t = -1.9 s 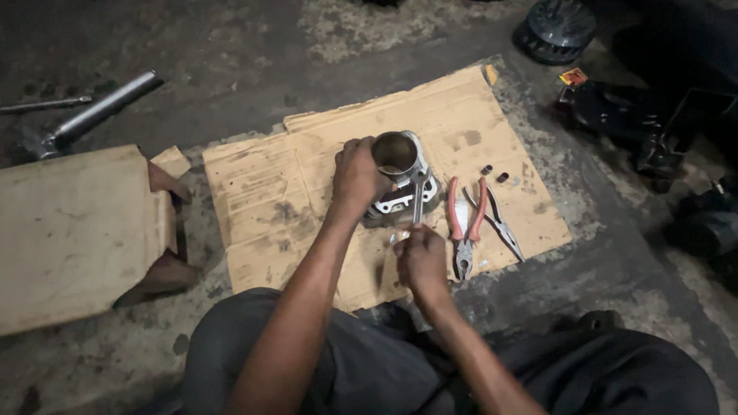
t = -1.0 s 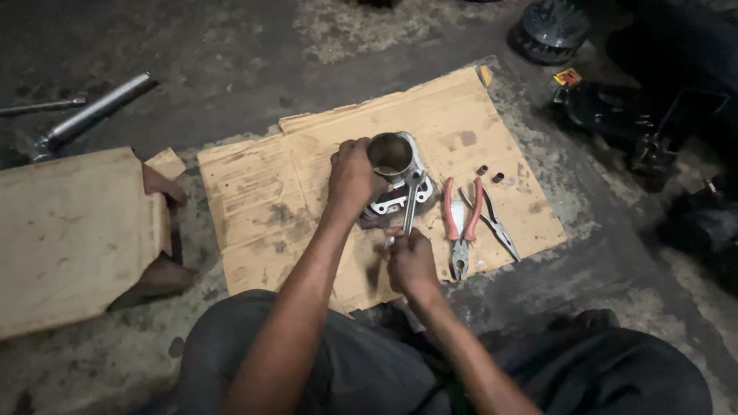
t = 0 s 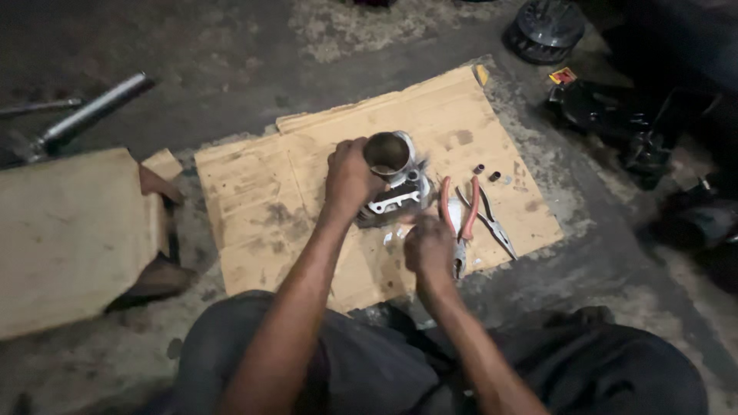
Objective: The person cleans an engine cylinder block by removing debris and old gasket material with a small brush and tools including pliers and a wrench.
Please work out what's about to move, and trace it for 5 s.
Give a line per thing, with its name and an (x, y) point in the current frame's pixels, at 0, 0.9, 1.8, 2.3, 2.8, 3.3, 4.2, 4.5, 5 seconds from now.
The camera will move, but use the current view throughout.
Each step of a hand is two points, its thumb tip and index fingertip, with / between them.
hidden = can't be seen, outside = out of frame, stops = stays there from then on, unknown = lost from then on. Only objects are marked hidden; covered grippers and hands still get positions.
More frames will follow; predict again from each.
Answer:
metal engine cylinder block: (391, 176) (391, 179) (393, 178) (390, 179) (392, 179) (385, 181) (383, 189) stops
steel open-end wrench: (427, 198) (408, 201) (419, 203) (425, 195) (411, 204) (448, 178) (428, 214) (442, 204) (452, 192)
left hand: (383, 183)/(369, 141) (384, 189)/(367, 144) (387, 188)/(370, 142) (384, 187)/(367, 145) (384, 187)/(367, 146) (403, 183)/(359, 150) (388, 200)/(369, 141) stops
right hand: (429, 208)/(415, 211) (417, 208)/(400, 229) (422, 202)/(395, 217) (417, 206)/(394, 213) (418, 212)/(405, 236) (443, 197)/(441, 187) (455, 210)/(455, 202) (449, 215)/(458, 192) (420, 233)/(440, 188)

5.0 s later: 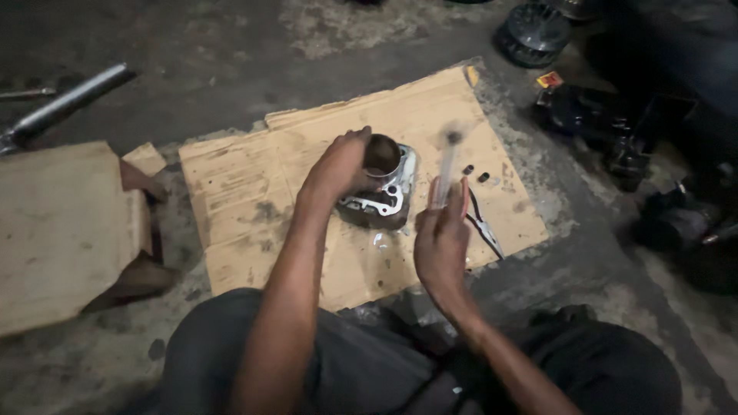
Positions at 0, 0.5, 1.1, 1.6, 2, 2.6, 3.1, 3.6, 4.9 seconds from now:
steel open-end wrench: (444, 184) (407, 198) (410, 191) (450, 157) (428, 193) (442, 172) (443, 162) (410, 185) (442, 165)
left hand: (375, 189)/(368, 129) (375, 186)/(368, 125) (383, 187)/(367, 124) (391, 179)/(363, 137) (376, 186)/(365, 111) (379, 182)/(350, 128) (382, 181)/(347, 125) (387, 190)/(347, 123) (378, 184)/(357, 116)
right hand: (411, 223)/(433, 179) (418, 223)/(439, 181) (422, 197)/(426, 171) (438, 186)/(435, 182) (443, 185)/(432, 193) (422, 193)/(428, 187) (434, 189)/(434, 183) (418, 192)/(434, 173) (438, 188)/(441, 186)

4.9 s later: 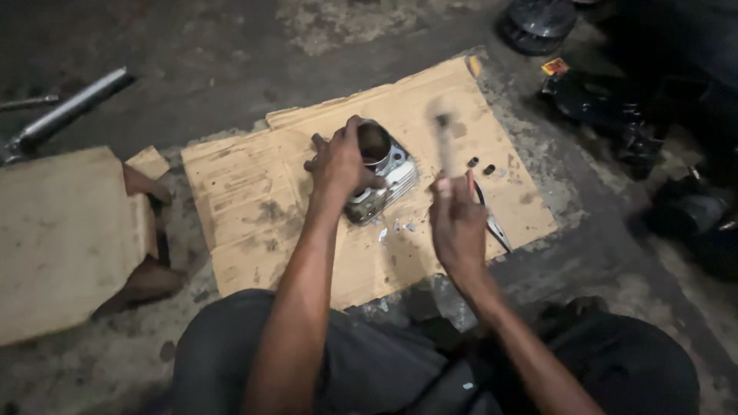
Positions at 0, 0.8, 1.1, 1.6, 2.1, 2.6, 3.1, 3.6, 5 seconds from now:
steel open-end wrench: (445, 164) (433, 170) (425, 182) (425, 186) (443, 164) (422, 185) (424, 191) (435, 163) (460, 161)
right hand: (442, 188)/(445, 185) (438, 188)/(436, 199) (429, 193)/(435, 191) (423, 198)/(437, 181) (436, 189)/(432, 184) (432, 195)/(438, 193) (424, 194)/(423, 203) (430, 189)/(430, 193) (454, 190)/(450, 199)

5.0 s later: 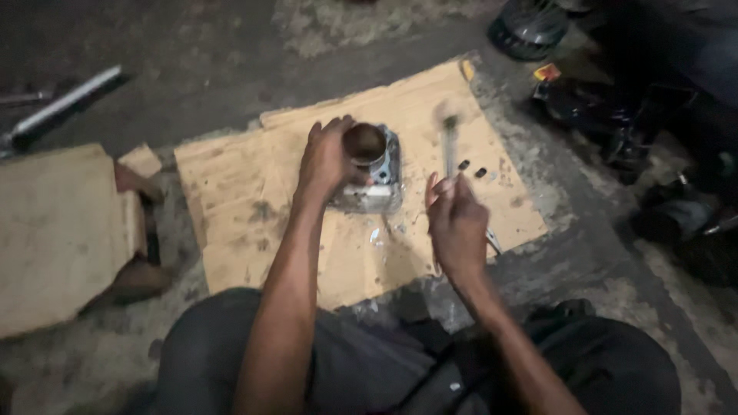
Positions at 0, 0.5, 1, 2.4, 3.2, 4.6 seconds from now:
steel open-end wrench: (450, 164) (422, 195) (422, 194) (419, 169) (417, 186) (406, 180)
left hand: (366, 185)/(353, 121) (365, 185)/(355, 123) (364, 186)/(352, 119) (372, 190)/(342, 119) (390, 191)/(351, 131) (399, 177)/(336, 128)
right hand: (443, 192)/(439, 202) (436, 197)/(439, 202) (412, 202)/(417, 218) (409, 195)/(411, 199) (422, 188)/(434, 173) (420, 206)/(423, 162)

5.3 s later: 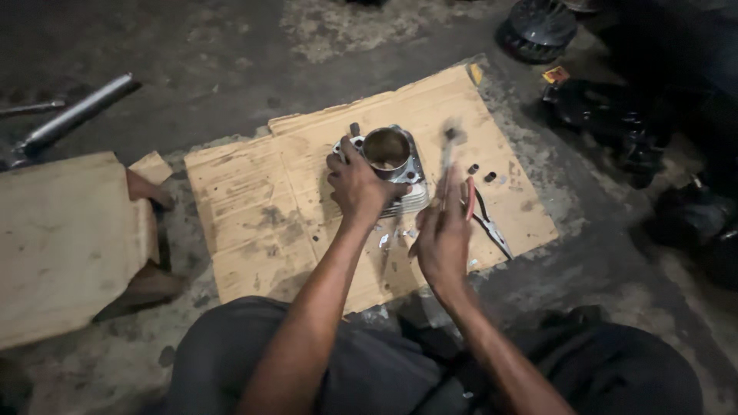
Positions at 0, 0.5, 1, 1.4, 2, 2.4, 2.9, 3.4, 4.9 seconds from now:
steel open-end wrench: (446, 175) (416, 193) (412, 194) (425, 196) (441, 196) (435, 188) (443, 175) (436, 189) (441, 183)
left hand: (408, 191)/(344, 140) (395, 199)/(340, 131) (398, 195)/(344, 133) (395, 195)/(341, 133) (392, 195)/(341, 135) (394, 196)/(344, 136) (393, 195)/(346, 134) (393, 191)/(342, 134) (398, 187)/(367, 129)
right hand: (430, 207)/(457, 168) (412, 234)/(429, 185) (406, 230)/(431, 184) (418, 217)/(431, 192) (418, 209)/(406, 202) (426, 205)/(434, 184) (428, 210)/(435, 189) (435, 211)/(446, 191) (439, 201)/(440, 193)

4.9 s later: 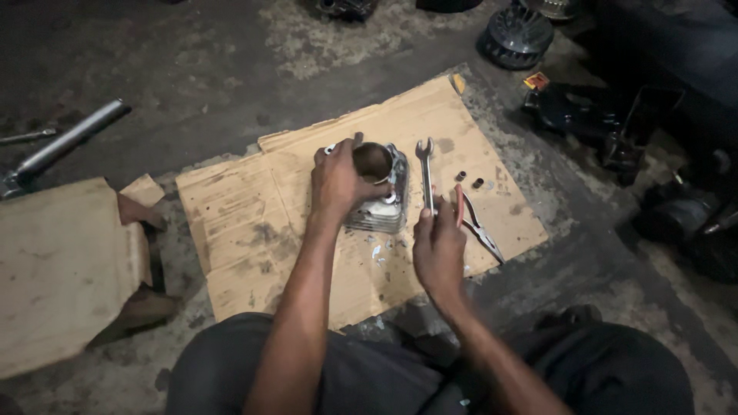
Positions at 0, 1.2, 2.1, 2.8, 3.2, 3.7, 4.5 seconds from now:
steel open-end wrench: (428, 188) (439, 173) (445, 168) (409, 202) (425, 188) (444, 192) (460, 183)
left hand: (387, 194)/(354, 138) (385, 202)/(351, 136) (383, 201)/(351, 136) (384, 202)/(349, 139) (383, 201)/(351, 135) (399, 190)/(356, 142) (391, 209)/(366, 158)
right hand: (426, 206)/(428, 198) (420, 207)/(429, 182) (428, 202)/(426, 200) (407, 215)/(422, 187) (400, 223)/(425, 188) (431, 200)/(423, 212) (431, 217)/(430, 207)

